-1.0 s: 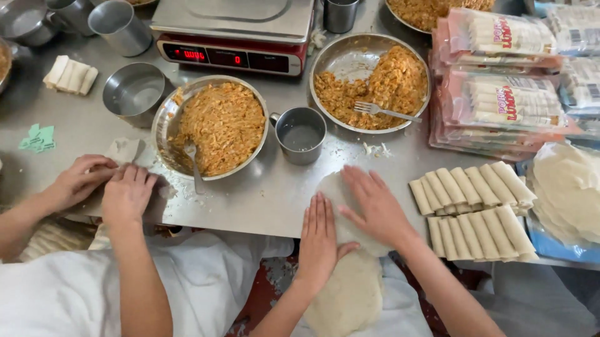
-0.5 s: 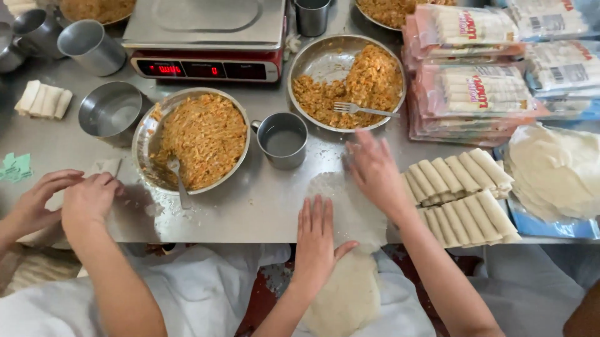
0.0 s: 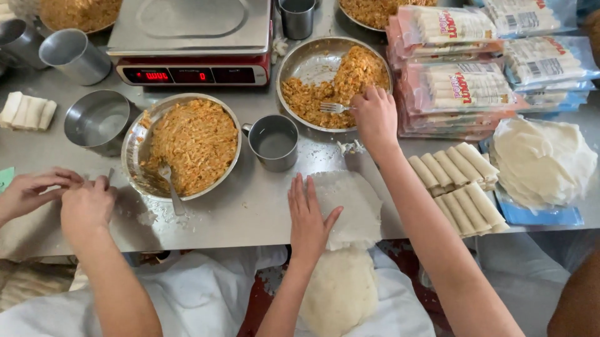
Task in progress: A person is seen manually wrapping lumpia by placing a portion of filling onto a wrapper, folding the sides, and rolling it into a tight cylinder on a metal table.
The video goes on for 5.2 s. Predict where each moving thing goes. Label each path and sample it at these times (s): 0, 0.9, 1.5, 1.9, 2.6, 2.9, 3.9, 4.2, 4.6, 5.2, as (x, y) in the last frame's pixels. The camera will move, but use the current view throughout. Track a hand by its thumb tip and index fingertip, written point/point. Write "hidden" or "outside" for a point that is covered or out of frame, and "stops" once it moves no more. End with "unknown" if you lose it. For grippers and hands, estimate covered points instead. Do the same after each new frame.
metal fork: (347, 109) (356, 122) (378, 132) (378, 217) (356, 213) (365, 210) (367, 116) stops
thin lumpia wrapper: (343, 209) (343, 209) (343, 209) (343, 209) (343, 209) (343, 209) (334, 203) (335, 196) stops
portion of orange filling: hidden hidden (357, 129) (342, 223) (343, 226) (343, 226) hidden hidden hidden hidden
left hand: (345, 208)/(310, 178) (342, 206)/(310, 178) (318, 207)/(318, 209) (315, 244)/(317, 205) (324, 251)/(316, 202) (330, 246)/(310, 201) (343, 232)/(341, 206) (321, 209)/(326, 206) (328, 211)/(330, 203) (331, 215)/(329, 202)
right hand: (352, 117)/(360, 105) (366, 126)/(360, 129) (382, 144)/(377, 137) (381, 223)/(378, 220) (361, 218)/(362, 217) (365, 213)/(367, 215) (346, 226)/(340, 197) (365, 205)/(354, 201) (354, 202)/(355, 207) (348, 211)/(361, 204)

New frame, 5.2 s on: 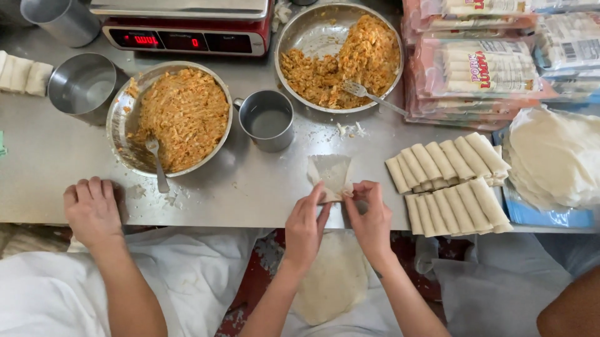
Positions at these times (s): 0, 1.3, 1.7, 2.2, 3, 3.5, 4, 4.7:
thin lumpia wrapper: (331, 181) (334, 179) (331, 181) (332, 173) (327, 161) (331, 183) (341, 208) (389, 176)
left hand: (325, 203)/(323, 188) (339, 204)/(333, 184) (331, 208)/(334, 184) (330, 187)/(332, 177) (320, 158)/(323, 153) (338, 188)/(332, 181) (336, 215)/(337, 201) (306, 246)/(306, 233)
right hand: (344, 198)/(358, 192) (343, 169)/(339, 158) (341, 203)/(337, 189) (339, 187)/(339, 175) (343, 159)/(335, 156) (341, 187)/(335, 176) (344, 218)/(343, 189) (368, 227)/(361, 216)

